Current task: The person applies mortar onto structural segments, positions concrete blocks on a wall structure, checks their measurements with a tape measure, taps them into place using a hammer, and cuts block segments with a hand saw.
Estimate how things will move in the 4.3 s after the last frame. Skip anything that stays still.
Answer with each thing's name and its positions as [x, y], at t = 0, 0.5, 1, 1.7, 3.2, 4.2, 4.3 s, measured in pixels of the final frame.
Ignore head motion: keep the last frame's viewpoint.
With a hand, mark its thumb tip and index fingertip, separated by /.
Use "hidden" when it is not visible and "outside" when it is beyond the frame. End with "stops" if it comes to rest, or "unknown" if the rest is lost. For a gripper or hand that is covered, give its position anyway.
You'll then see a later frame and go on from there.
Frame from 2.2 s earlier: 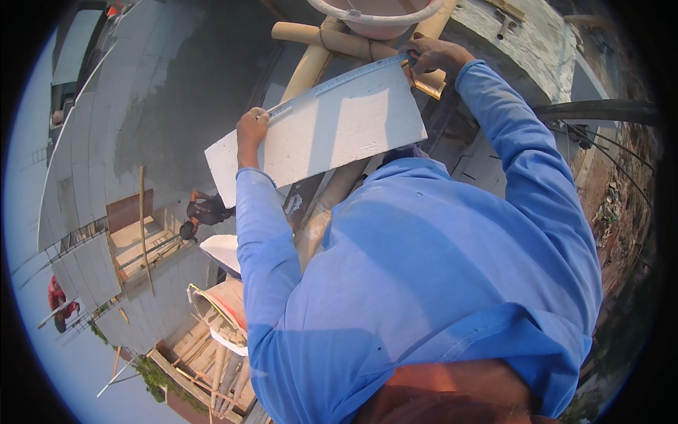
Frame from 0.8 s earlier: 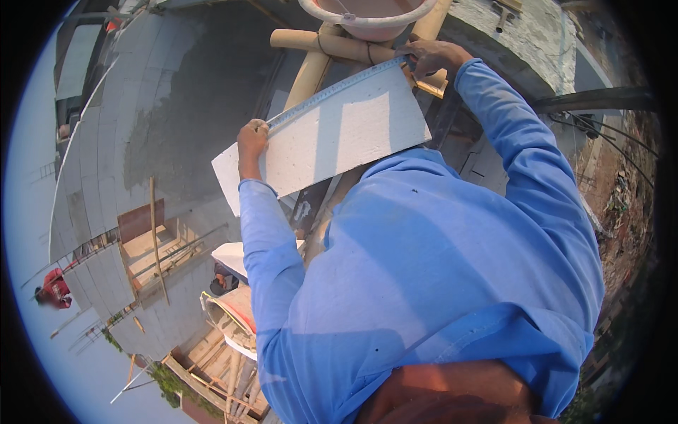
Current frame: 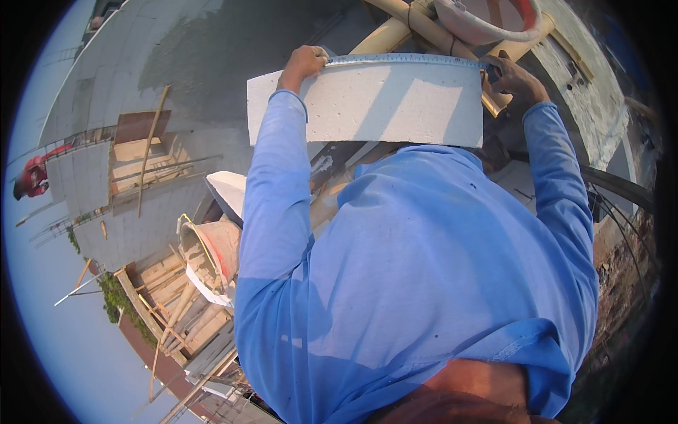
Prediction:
tape measure: [489, 70] [495, 72] [503, 105] [493, 149] [465, 136] hidden hidden
left hand: [324, 59]/[325, 56] [327, 58]/[329, 55] [324, 98]/[324, 98] [324, 128]/[323, 123] [431, 130]/[437, 115] [382, 152]/[377, 146] [381, 158]/[375, 153]
right hand: [498, 89]/[483, 62] [500, 90]/[485, 62] [507, 129]/[494, 101] [495, 173]/[484, 142] [461, 160]/[465, 128] [544, 53]/[557, 53] [544, 50]/[556, 49]

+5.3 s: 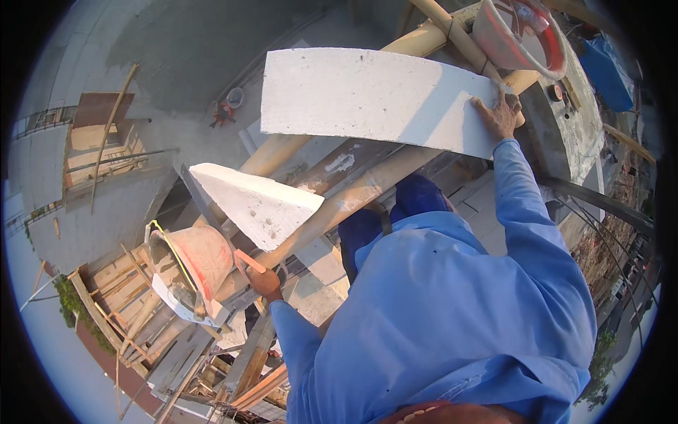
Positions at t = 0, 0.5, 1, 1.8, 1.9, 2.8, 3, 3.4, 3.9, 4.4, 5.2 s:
hand saw with orange handle: [248, 260] [242, 251] [338, 184] [365, 158] [367, 157] [366, 162] [362, 238] [361, 224] [359, 257] [355, 254] [364, 228]
left hand: [261, 268]/[251, 266] [261, 258]/[255, 262] [352, 214]/[344, 224] [365, 189]/[359, 193] [366, 186]/[360, 189] [373, 195]/[367, 200] [368, 265]/[365, 267] [369, 248]/[363, 251] [367, 277]/[365, 273] [363, 273]/[361, 258] [372, 245]/[368, 238]
right hand: [473, 104]/[496, 83] [471, 100]/[495, 82] [492, 110]/[497, 103] [485, 108]/[488, 107] [487, 107]/[490, 105] [380, 51]/[387, 55] [388, 45]/[395, 51] [390, 50]/[396, 55] [391, 49]/[395, 54] [386, 52]/[392, 55] [390, 49]/[395, 51]

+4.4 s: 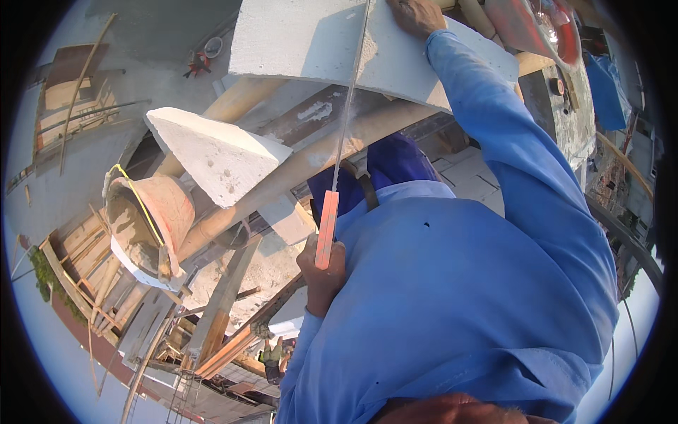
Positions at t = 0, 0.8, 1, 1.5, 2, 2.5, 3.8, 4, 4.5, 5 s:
hand saw with orange handle: [328, 216] [342, 186] [353, 83] [357, 70] [351, 117] [337, 206] [348, 181] [361, 82] [357, 119] [343, 206]
left hand: [335, 239]/[333, 222] [349, 208]/[345, 198] [360, 110]/[350, 115] [360, 105]/[353, 110] [355, 147]/[349, 138] [340, 230]/[340, 224] [361, 198]/[357, 188] [366, 108]/[358, 106] [361, 148]/[354, 142] [347, 232]/[345, 216]
right hand: [393, 3]/[400, 8] [400, 0]/[403, 4] outside/[394, 2] outside [395, 4]/[398, 7] outside/[404, 1] outside [396, 1]/[399, 3] outside outside

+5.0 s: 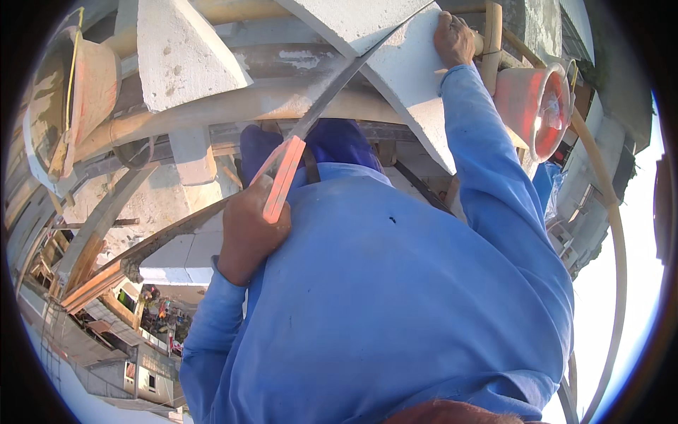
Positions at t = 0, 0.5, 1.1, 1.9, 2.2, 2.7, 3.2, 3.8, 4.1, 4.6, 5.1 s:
white concrete block: [408, 64] [408, 64] [408, 64] [408, 64] [408, 64] [408, 64] [408, 64] [429, 84] [432, 81] [441, 96] [436, 102]
hand saw with orange handle: [286, 164] [277, 168] [308, 108] [288, 123] [303, 105] [265, 167] [171, 295] [134, 115] [133, 120] [142, 132] [142, 132]
left hand: [278, 195]/[284, 176] [292, 181]/[293, 160] [318, 130]/[312, 127] [300, 144]/[296, 140] [311, 132]/[309, 128] [265, 193]/[262, 186] [182, 321]/[179, 315] [152, 133]/[144, 126] [168, 145]/[154, 138] [406, 98]/[394, 105] [404, 112]/[391, 123]
right hand: [446, 15]/[444, 17] [449, 10]/[447, 14] [452, 9]/[451, 12] [454, 12]/[453, 16] [454, 13]/[453, 16] [449, 13]/[446, 15] [445, 15]/[440, 13] [462, 48]/[452, 43] [462, 44]/[444, 36] [473, 81]/[446, 57] [475, 101]/[454, 64]

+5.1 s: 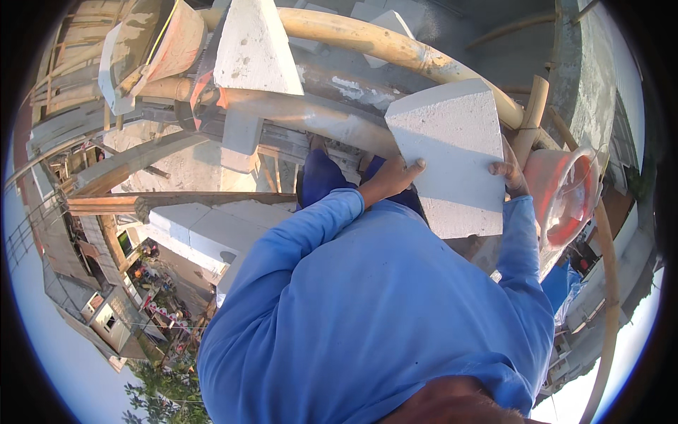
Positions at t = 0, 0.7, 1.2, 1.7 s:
white concrete block: [450, 159] [442, 153] [386, 80] [380, 99]
left hand: [426, 165]/[414, 174] [410, 149]/[406, 159] [371, 31]/[342, 46] [327, 148]/[320, 136]
right hand: [494, 171]/[487, 133] [477, 175]/[489, 134] [431, 78]/[424, 80] [461, 63]/[473, 54]

